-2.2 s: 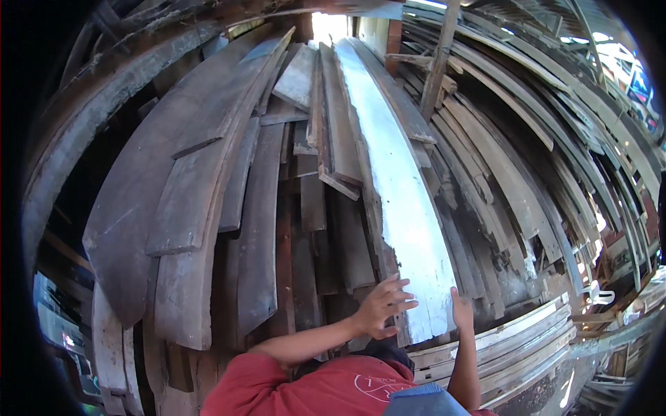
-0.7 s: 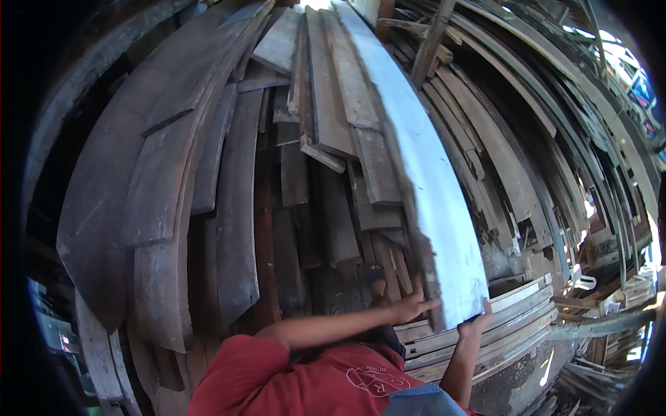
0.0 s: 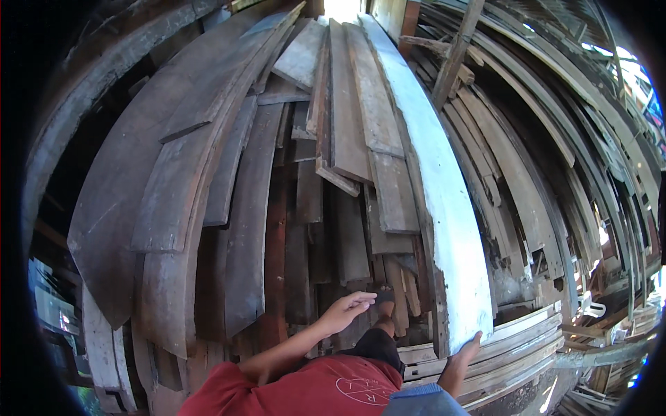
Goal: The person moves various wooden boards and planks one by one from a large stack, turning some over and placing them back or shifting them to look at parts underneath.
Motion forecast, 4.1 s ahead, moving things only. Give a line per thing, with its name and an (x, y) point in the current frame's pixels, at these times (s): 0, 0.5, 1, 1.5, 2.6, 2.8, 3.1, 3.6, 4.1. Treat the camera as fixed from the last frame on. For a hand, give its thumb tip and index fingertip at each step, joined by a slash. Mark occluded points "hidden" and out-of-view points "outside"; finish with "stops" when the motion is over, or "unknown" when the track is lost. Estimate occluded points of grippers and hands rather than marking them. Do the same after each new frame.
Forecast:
long pale blue painted plank: (442, 182) (444, 158) (431, 141) (363, 57) stops
short wide brown board: (202, 88) (202, 88) (202, 88) (202, 88) (206, 88) (210, 85) (243, 82) (252, 81) (310, 106)
left hand: (368, 305)/(375, 296) (327, 303)/(333, 298) (342, 283)/(341, 283) (238, 257)/(237, 246) (198, 187)/(178, 192) (197, 189)/(176, 193) (200, 189)/(180, 192) (197, 182)/(177, 186) (194, 179)/(178, 179)
right hand: (481, 331)/(471, 327) (503, 330)/(494, 333) (497, 296)/(489, 301) (478, 233)/(500, 235) (200, 134)/(197, 128) (208, 130)/(205, 124) (268, 102)/(271, 79) (274, 89)/(274, 96) (373, 111)/(370, 123)

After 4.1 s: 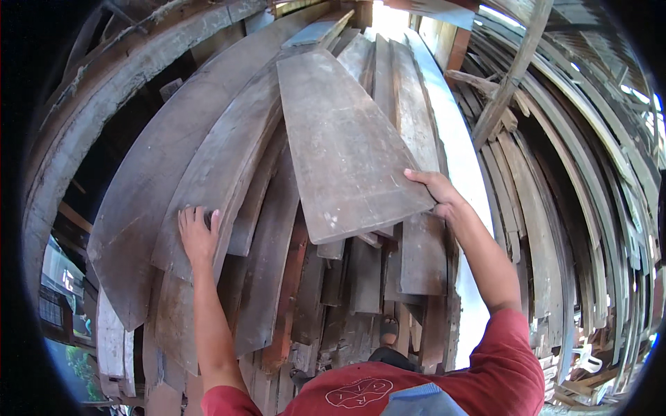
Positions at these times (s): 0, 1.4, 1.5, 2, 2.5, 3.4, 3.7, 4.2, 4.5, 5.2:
short wide brown board: (341, 146) (360, 257) (363, 264) (412, 205) (393, 158) stops
left hand: (216, 213)/(200, 209) (304, 321)/(300, 305) (305, 322)/(304, 307) (377, 209)/(382, 212) (282, 222)/(279, 206) (196, 315)/(184, 311) (203, 318)/(190, 313) (206, 330)/(193, 322) (212, 329)/(199, 322) (206, 319)/(198, 317)
right hand: (405, 172)/(400, 180) (373, 357)/(380, 352) (378, 361)/(385, 355) (473, 269)/(477, 266) (373, 248)/(375, 244) (197, 284)/(191, 273) (213, 290)/(205, 285) (216, 293)/(211, 288) (214, 291)/(209, 285) (167, 275)/(158, 274)

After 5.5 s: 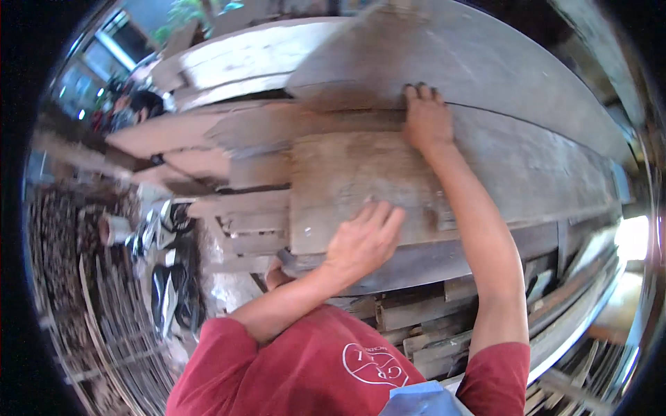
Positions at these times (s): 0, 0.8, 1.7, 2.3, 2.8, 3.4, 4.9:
wide gray plank with blue tip: (515, 166) (515, 166) (529, 170) (539, 189) (549, 242) (545, 215) (529, 287)
left hand: (391, 225)/(392, 217) (405, 236)/(405, 220) (388, 219)/(387, 210) (390, 213)/(388, 204) (397, 213)/(393, 204) (384, 198)/(383, 185) (367, 229)/(354, 210)
right hand: (414, 113)/(411, 92) (425, 117)/(424, 96) (405, 91)/(402, 85) (413, 105)/(418, 98) (431, 175)/(449, 153) (484, 237)/(481, 229) (480, 352)/(474, 336)

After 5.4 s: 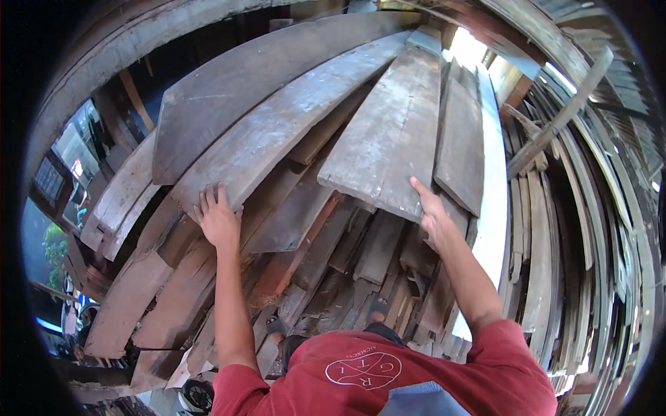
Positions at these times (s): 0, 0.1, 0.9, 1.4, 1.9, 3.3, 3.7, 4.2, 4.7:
wide gray plank with blue tip: (393, 130) (398, 127) (409, 117) (422, 112) (452, 91) (441, 144) (447, 139) (453, 135) (453, 135)
long plank with whitish stains: (281, 120) (281, 120) (281, 120) (281, 120) (281, 120) (281, 120) (276, 118) (307, 140) (314, 134)
left hand: (238, 212)/(220, 186) (239, 211)/(222, 186) (326, 198)/(341, 182) (330, 181)/(355, 194) (413, 162)/(415, 189) (306, 186)/(294, 164) (191, 198)/(200, 197) (220, 223)/(235, 219) (193, 232)/(188, 224)
right hand: (411, 180)/(404, 186) (416, 175)/(411, 182) (427, 220)/(418, 225) (425, 228)/(415, 232) (422, 227)/(397, 219) (452, 265)/(454, 262) (432, 229)/(443, 222) (429, 234)/(440, 225) (287, 236)/(311, 225)

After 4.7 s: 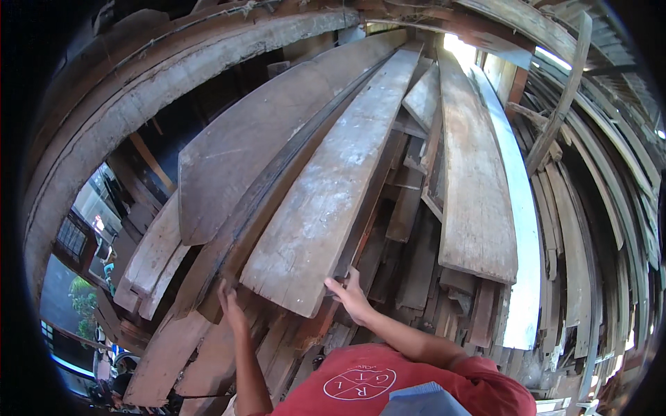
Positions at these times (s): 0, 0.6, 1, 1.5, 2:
long plank with whitish stains: (333, 177) (331, 164) (405, 179) (455, 192) (493, 198)
left hand: (229, 289)/(222, 280) (223, 255)/(224, 220) (315, 257)/(309, 190) (446, 321)/(444, 301) (506, 351)/(542, 316)
right hand: (325, 281)/(345, 266) (313, 261)/(313, 250) (461, 230)/(436, 232) (509, 276)/(490, 268) (470, 332)/(457, 323)

